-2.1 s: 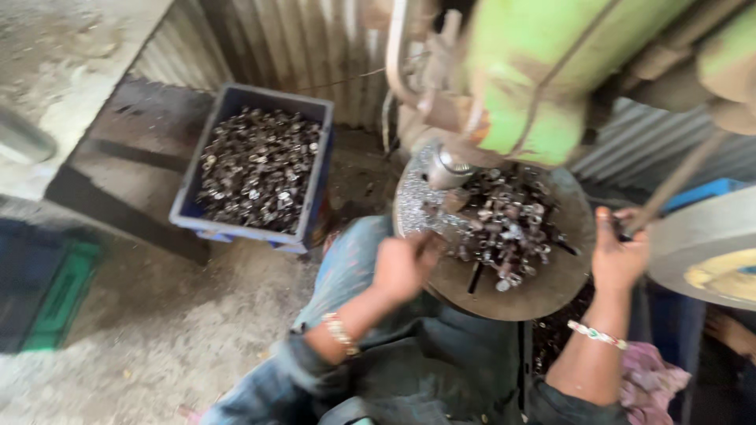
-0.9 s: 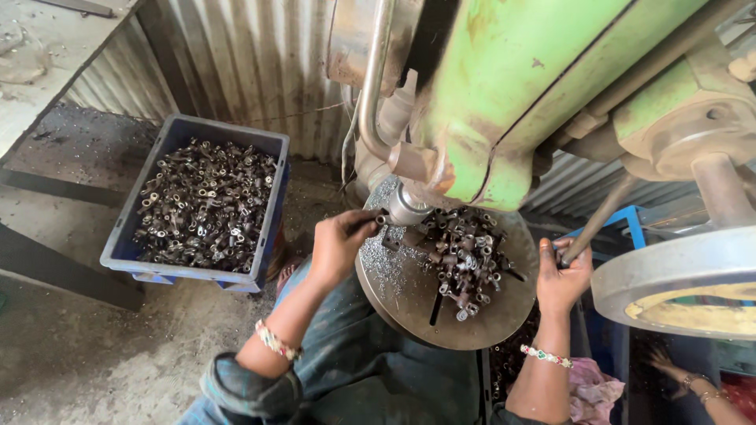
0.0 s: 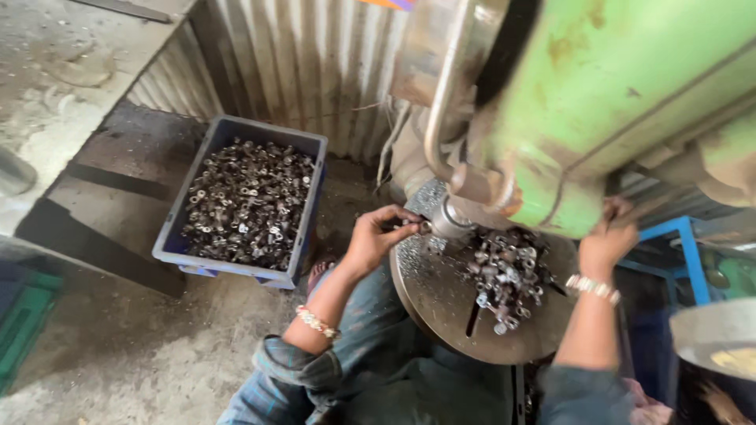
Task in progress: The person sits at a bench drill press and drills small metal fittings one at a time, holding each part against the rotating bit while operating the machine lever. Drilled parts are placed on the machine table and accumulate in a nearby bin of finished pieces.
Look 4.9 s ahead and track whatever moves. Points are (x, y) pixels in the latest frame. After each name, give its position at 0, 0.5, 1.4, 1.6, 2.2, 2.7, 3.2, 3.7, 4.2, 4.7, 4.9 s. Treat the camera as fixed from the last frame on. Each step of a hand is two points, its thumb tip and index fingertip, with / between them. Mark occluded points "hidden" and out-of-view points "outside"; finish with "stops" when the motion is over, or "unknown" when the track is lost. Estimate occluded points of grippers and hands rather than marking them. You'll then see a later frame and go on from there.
steel drill press feed lever: (647, 203) (654, 236) hidden hidden (650, 229) (646, 222) (651, 225) (651, 233) (654, 232) (653, 232) (658, 228)
small dark metal eye fitting: hidden hidden hidden hidden hidden (449, 258) (397, 252) (403, 230) (402, 228) (416, 228) (416, 225)
left hand: (415, 229)/(416, 222) (404, 209)/(400, 224) (419, 221)/(418, 227) (430, 206)/(431, 212) (425, 276)/(425, 278) (464, 279)/(452, 260) (404, 234)/(400, 233) (418, 230)/(411, 228) (414, 223)/(413, 224) stops
right hand: (605, 197)/(605, 191) (602, 258)/(600, 255) (603, 168)/(600, 166) (604, 148)/(599, 148) (583, 241)/(603, 246) (581, 244)/(604, 242) (586, 244)/(605, 244) (590, 246)/(607, 246) (591, 246)/(609, 247) (591, 245)/(609, 246) (604, 236)/(610, 230)

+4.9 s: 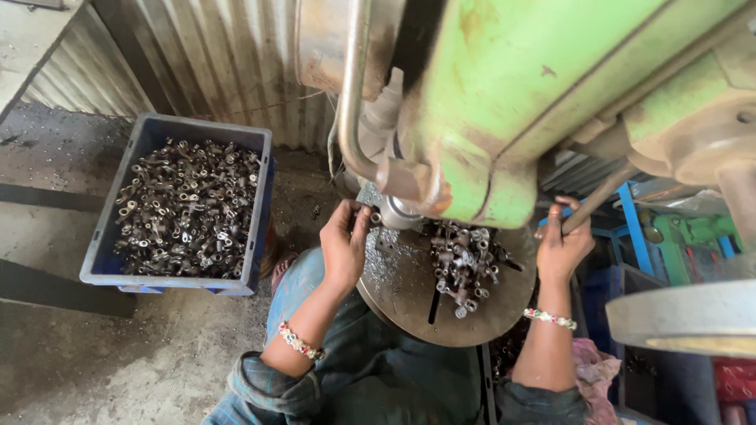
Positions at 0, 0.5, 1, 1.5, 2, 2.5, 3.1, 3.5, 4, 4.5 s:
steel drill press feed lever: (598, 197) (597, 202) (596, 207) (592, 206) (585, 173) (586, 204) (597, 186) (597, 177) (593, 206) (601, 208)
small dark metal eye fitting: (370, 217) (373, 213) (347, 213) (359, 210) (365, 210) (368, 212) hidden hidden hidden hidden
small dark metal eye fitting: hidden hidden hidden hidden hidden hidden hidden hidden (376, 266) (355, 225)
left hand: (368, 210)/(366, 213) (377, 207)/(374, 213) (349, 190)/(337, 213) (356, 185)/(354, 209) (371, 202)/(370, 209) (355, 189)/(357, 201) (431, 307)/(426, 295) (445, 314)/(465, 297) (399, 269)/(383, 254) (354, 228)/(357, 216)
right hand: (551, 209)/(556, 203) (544, 122)/(545, 122) (550, 233)/(550, 230) (548, 234)/(548, 229) (548, 162)/(544, 159) (540, 208)/(537, 207) (533, 235)/(549, 234) (529, 231)/(550, 228) (539, 228)/(561, 233) (542, 235)/(561, 238)

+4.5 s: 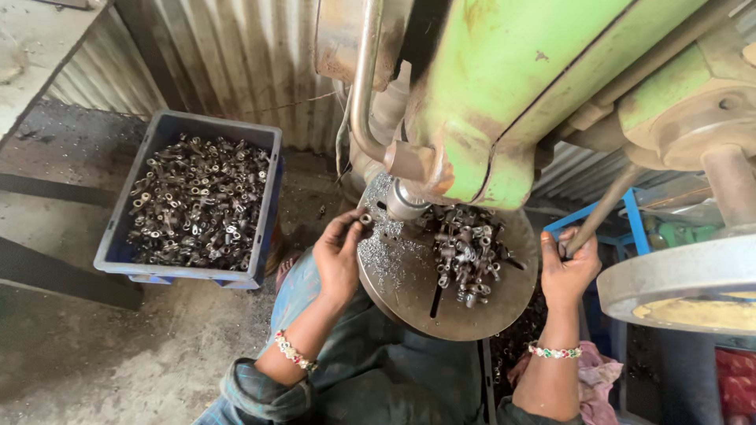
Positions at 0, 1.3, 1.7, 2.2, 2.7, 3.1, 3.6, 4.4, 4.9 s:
steel drill press feed lever: (602, 209) hidden (605, 206) (602, 210) (605, 207) (608, 205) (591, 184) (596, 190) (594, 199)
small dark metal eye fitting: (361, 221) (376, 217) (363, 212) (376, 212) (379, 207) hidden hidden hidden hidden
small dark metal eye fitting: hidden hidden hidden hidden hidden hidden hidden (426, 255) (346, 210)
left hand: (361, 224)/(363, 212) (375, 217)/(378, 213) (359, 206)/(358, 209) (371, 200)/(366, 214) (384, 197)/(379, 207) (299, 183)/(315, 182) (435, 281)/(421, 271) (437, 262)/(427, 249) (351, 220)/(345, 216)
right hand: (545, 235)/(563, 238) (541, 127)/(553, 125) (556, 223)/(557, 220) (554, 233)/(551, 230) (546, 113)/(542, 109) (545, 227)/(547, 217) (533, 225)/(547, 220) (536, 220)/(556, 221) (540, 224)/(561, 224)

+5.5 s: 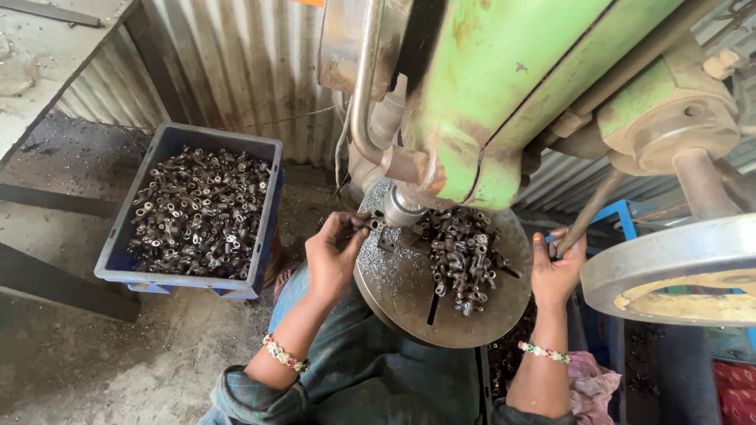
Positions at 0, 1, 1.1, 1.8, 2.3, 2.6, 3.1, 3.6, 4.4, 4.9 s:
steel drill press feed lever: (588, 213) (589, 211) (585, 197) (597, 227) (591, 226) (589, 225) (596, 217) (602, 209) (596, 210) (592, 211)
left hand: (364, 230)/(360, 223) (365, 220)/(372, 216) (367, 225)/(371, 219) (355, 217)/(352, 224) (350, 218)/(350, 227) (364, 218)/(364, 227) (379, 209)/(376, 217) (270, 210)/(285, 210) (444, 258)/(453, 240) (363, 244)/(358, 233)
right hand: (535, 236)/(555, 236) (545, 217)/(554, 214) (545, 194)/(552, 186) (549, 254)/(553, 249) (548, 252)/(548, 248) (548, 239)/(544, 236) (543, 131)/(544, 131) (551, 252)/(567, 247) (530, 238)/(557, 231) (537, 240)/(558, 240)

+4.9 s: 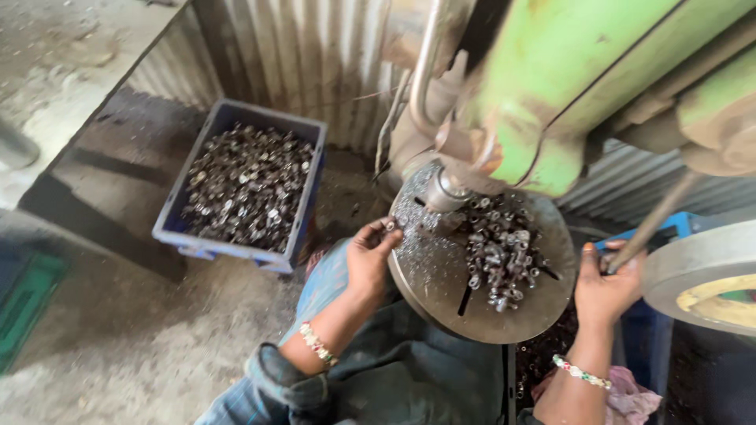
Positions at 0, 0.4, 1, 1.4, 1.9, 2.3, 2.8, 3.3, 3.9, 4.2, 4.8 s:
steel drill press feed lever: (653, 221) (654, 229) (654, 234) (644, 182) (642, 222) (643, 226) (649, 235) (646, 226) (643, 216) (636, 207) (645, 217)
small dark metal eye fitting: (386, 227) (406, 208) (412, 210) (410, 208) (386, 200) (397, 206) (407, 212) (418, 206) hidden hidden hidden
small dark metal eye fitting: hidden hidden hidden hidden hidden hidden hidden hidden hidden (467, 267) (389, 232)
left hand: (400, 232)/(396, 220) (406, 213)/(405, 202) (411, 209)/(413, 205) (411, 208)/(414, 207) (386, 191)/(385, 200) (397, 189)/(389, 205) (410, 199)/(409, 214) (424, 195)/(422, 207) (441, 291)/(435, 282) (489, 279)/(465, 269) (392, 236)/(396, 225)
right hand: (586, 246)/(610, 248) (589, 249)/(611, 252) (591, 250)/(611, 253) (607, 154)/(615, 157) (598, 232)/(594, 228) (595, 253)/(590, 250) (599, 253)/(593, 248) (602, 143)/(602, 139) (578, 235)/(591, 236) (571, 234)/(583, 235) (581, 235)/(594, 236)

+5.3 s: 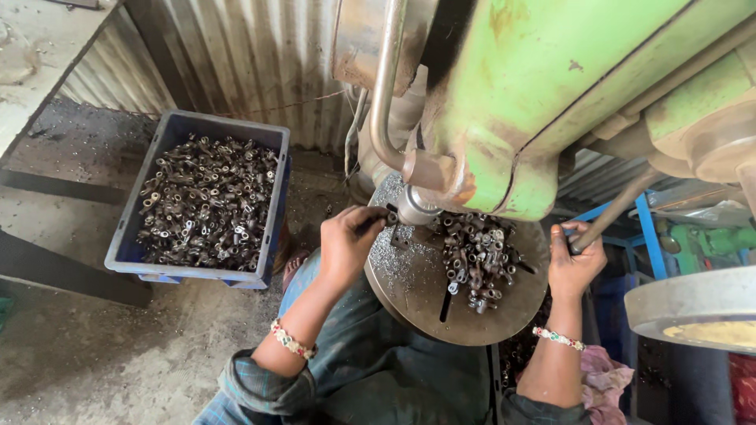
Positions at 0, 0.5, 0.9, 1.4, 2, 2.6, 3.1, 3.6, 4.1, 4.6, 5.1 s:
steel drill press feed lever: (613, 210) (613, 208) (612, 206) (609, 214) (607, 207) (605, 199) (602, 181) (610, 201) (611, 208) (613, 212) (616, 215)
small dark metal eye fitting: (383, 217) (384, 214) (364, 200) (384, 210) (386, 209) hidden hidden hidden hidden hidden hidden
small dark metal eye fitting: hidden hidden hidden hidden hidden hidden hidden (369, 224) (385, 214) (384, 215) (365, 210)
left hand: (380, 222)/(380, 210) (385, 219)/(385, 211) (364, 202)/(362, 200) (383, 200)/(382, 211) (390, 201)/(388, 210) (404, 280)/(406, 276) (448, 266)/(463, 249) (373, 231)/(368, 217) (390, 221)/(391, 205) (384, 218)/(389, 213) (364, 204)/(363, 207)
right hand: (555, 228)/(566, 227) (562, 132)/(565, 129) (564, 219)/(566, 215) (561, 237)/(563, 233) (565, 138)/(562, 133) (535, 230)/(561, 228) (540, 222)/(561, 220) (548, 227)/(572, 228) (551, 228)/(574, 230) (561, 134)/(568, 126) (571, 232)/(565, 226)

